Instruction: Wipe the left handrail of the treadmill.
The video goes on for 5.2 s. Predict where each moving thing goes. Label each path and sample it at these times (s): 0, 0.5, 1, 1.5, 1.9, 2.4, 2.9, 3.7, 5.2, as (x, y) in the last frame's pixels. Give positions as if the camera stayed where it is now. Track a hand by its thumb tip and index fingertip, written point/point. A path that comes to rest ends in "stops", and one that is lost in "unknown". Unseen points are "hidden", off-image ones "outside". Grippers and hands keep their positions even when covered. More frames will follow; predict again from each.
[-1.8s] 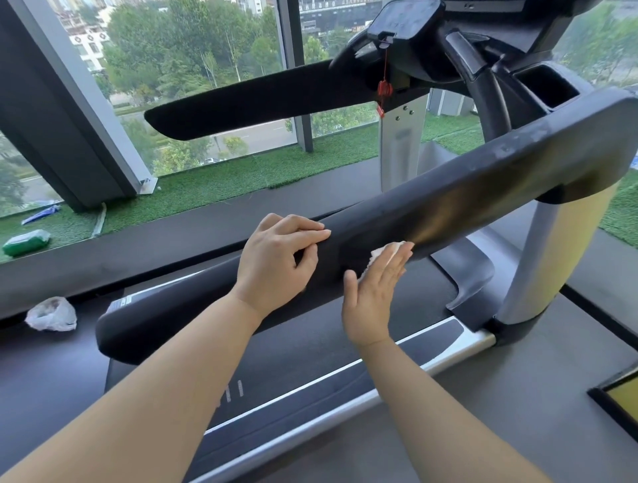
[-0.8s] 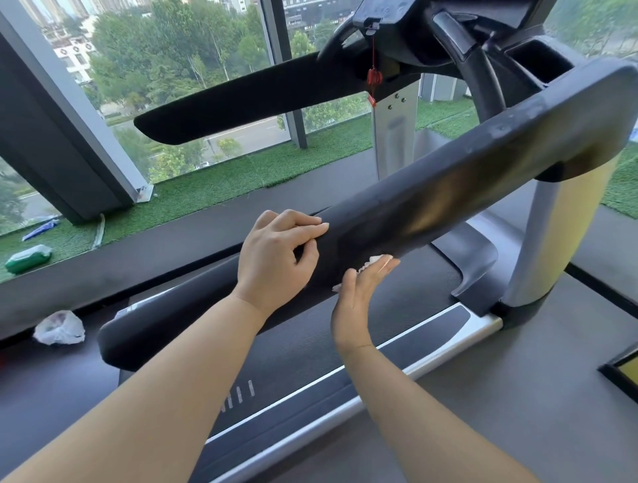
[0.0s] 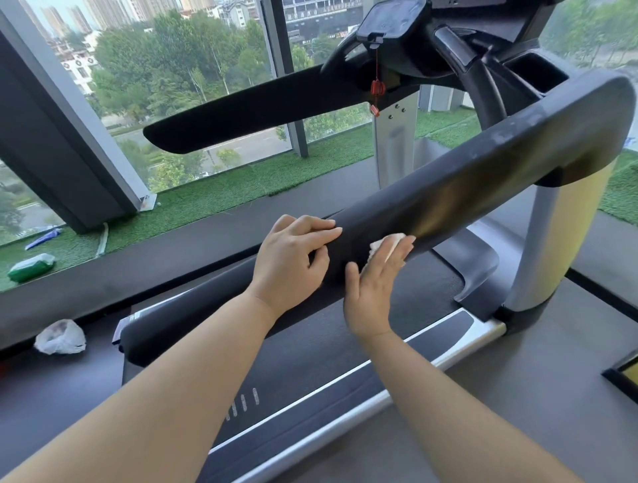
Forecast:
white wet wipe: (385, 248) (361, 249) (351, 254) (364, 247) (363, 243) (350, 248) (326, 261) (353, 253) (342, 281)
left hand: (323, 240)/(338, 234) (312, 255)/(328, 239) (288, 287)/(294, 255) (290, 292)/(296, 255) (290, 293)/(296, 255) (268, 283)/(281, 257) (261, 292)/(274, 260) (267, 305)/(276, 263) (266, 313)/(277, 257)
right hand: (351, 255)/(391, 234) (327, 273)/(369, 230) (324, 279)/(357, 235) (341, 267)/(368, 227) (340, 260)/(377, 223) (316, 268)/(361, 234) (296, 280)/(336, 241) (315, 265)/(356, 239) (323, 278)/(360, 272)

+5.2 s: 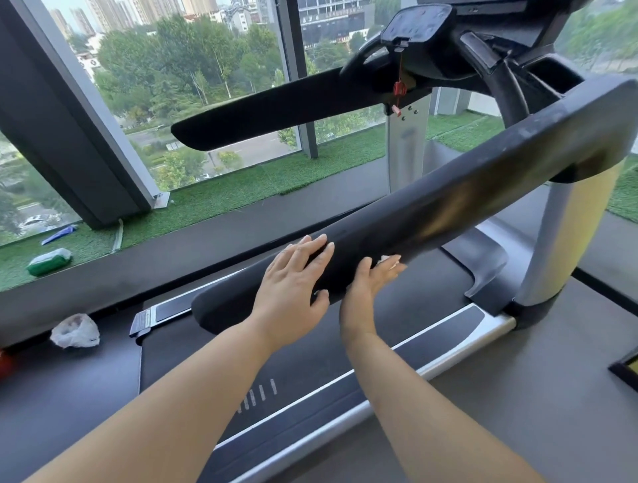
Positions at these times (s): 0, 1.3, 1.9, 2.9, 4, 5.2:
white wet wipe: (385, 261) (339, 259) (382, 245) (376, 266) (320, 287) (292, 299)
left hand: (324, 285)/(331, 236) (288, 275)/(296, 248) (289, 278)/(295, 246) (288, 278)/(296, 246) (245, 283)/(253, 260) (243, 284)/(252, 262)
right hand: (369, 257)/(399, 253) (309, 282)/(342, 246) (356, 258)/(389, 232) (357, 261)/(387, 253) (299, 301)/(328, 267) (278, 323)/(294, 281)

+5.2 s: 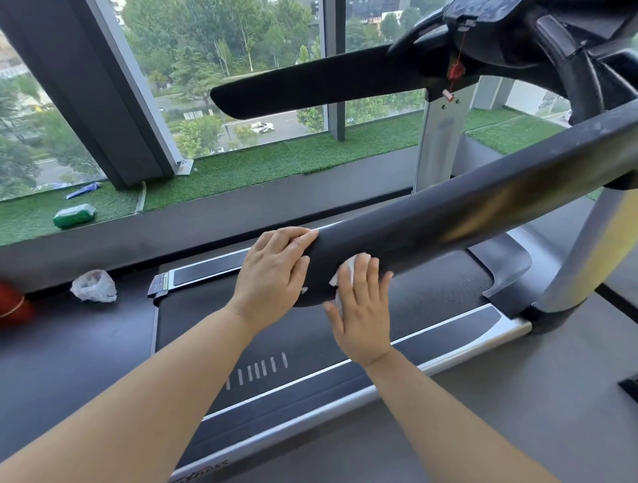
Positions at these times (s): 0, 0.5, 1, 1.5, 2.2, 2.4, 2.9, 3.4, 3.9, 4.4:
white wet wipe: (346, 273) (346, 272) (338, 275) (330, 276) (308, 286) (320, 280) (328, 278) (324, 286) (266, 349) (428, 259)
left hand: (304, 251)/(310, 231) (297, 252)/(309, 232) (269, 263)/(288, 245) (268, 263)/(288, 243) (270, 263)/(289, 244) (270, 263)/(290, 244) (269, 264)/(289, 243) (270, 262)/(290, 243) (273, 260)/(292, 242) (345, 239)/(354, 213)
right hand: (329, 294)/(351, 255) (325, 296)/(354, 253) (314, 302)/(339, 260) (303, 305)/(332, 263) (295, 319)/(303, 276) (289, 314)/(316, 271) (294, 309)/(326, 266) (311, 289)/(334, 280) (271, 332)/(271, 332) (440, 245)/(443, 245)

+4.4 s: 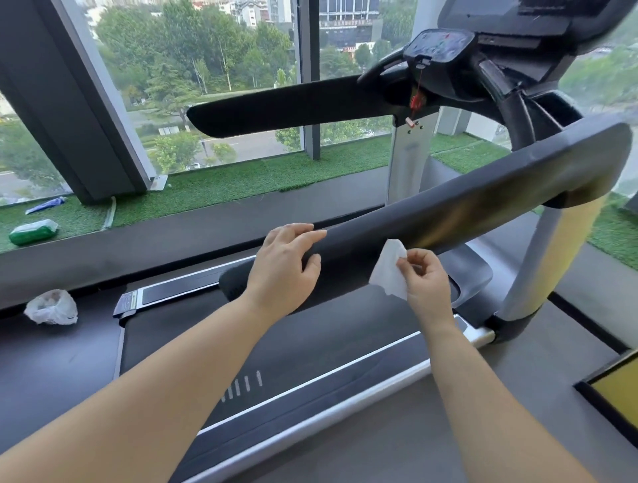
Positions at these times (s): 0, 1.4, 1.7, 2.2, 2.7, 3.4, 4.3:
white wet wipe: (390, 270) (399, 240) (372, 265) (386, 271) (422, 263) (358, 267) (308, 306)
left hand: (313, 251)/(322, 228) (342, 244)/(351, 219) (334, 234)/(347, 222) (325, 242)/(337, 227) (268, 250)/(281, 236) (234, 274)/(254, 252) (228, 272)/(249, 255)
right hand: (400, 257)/(402, 257) (405, 245)/(404, 238) (381, 262)/(377, 252) (390, 277)/(390, 267) (430, 263)/(429, 255) (368, 255)/(364, 253) (318, 300)/(317, 299)

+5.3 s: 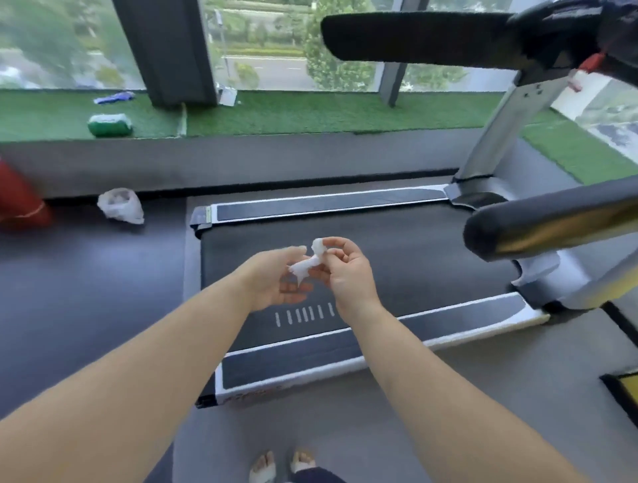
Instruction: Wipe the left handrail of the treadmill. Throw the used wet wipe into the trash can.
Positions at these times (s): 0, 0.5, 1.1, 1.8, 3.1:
white wet wipe: (309, 261) (84, 362) outside outside (105, 182)
left hand: (306, 250)/(317, 266) (78, 355)/(83, 353) outside outside (99, 182)/(100, 179)
right hand: (316, 250)/(317, 247) (80, 359)/(79, 345) outside outside (109, 181)/(112, 184)

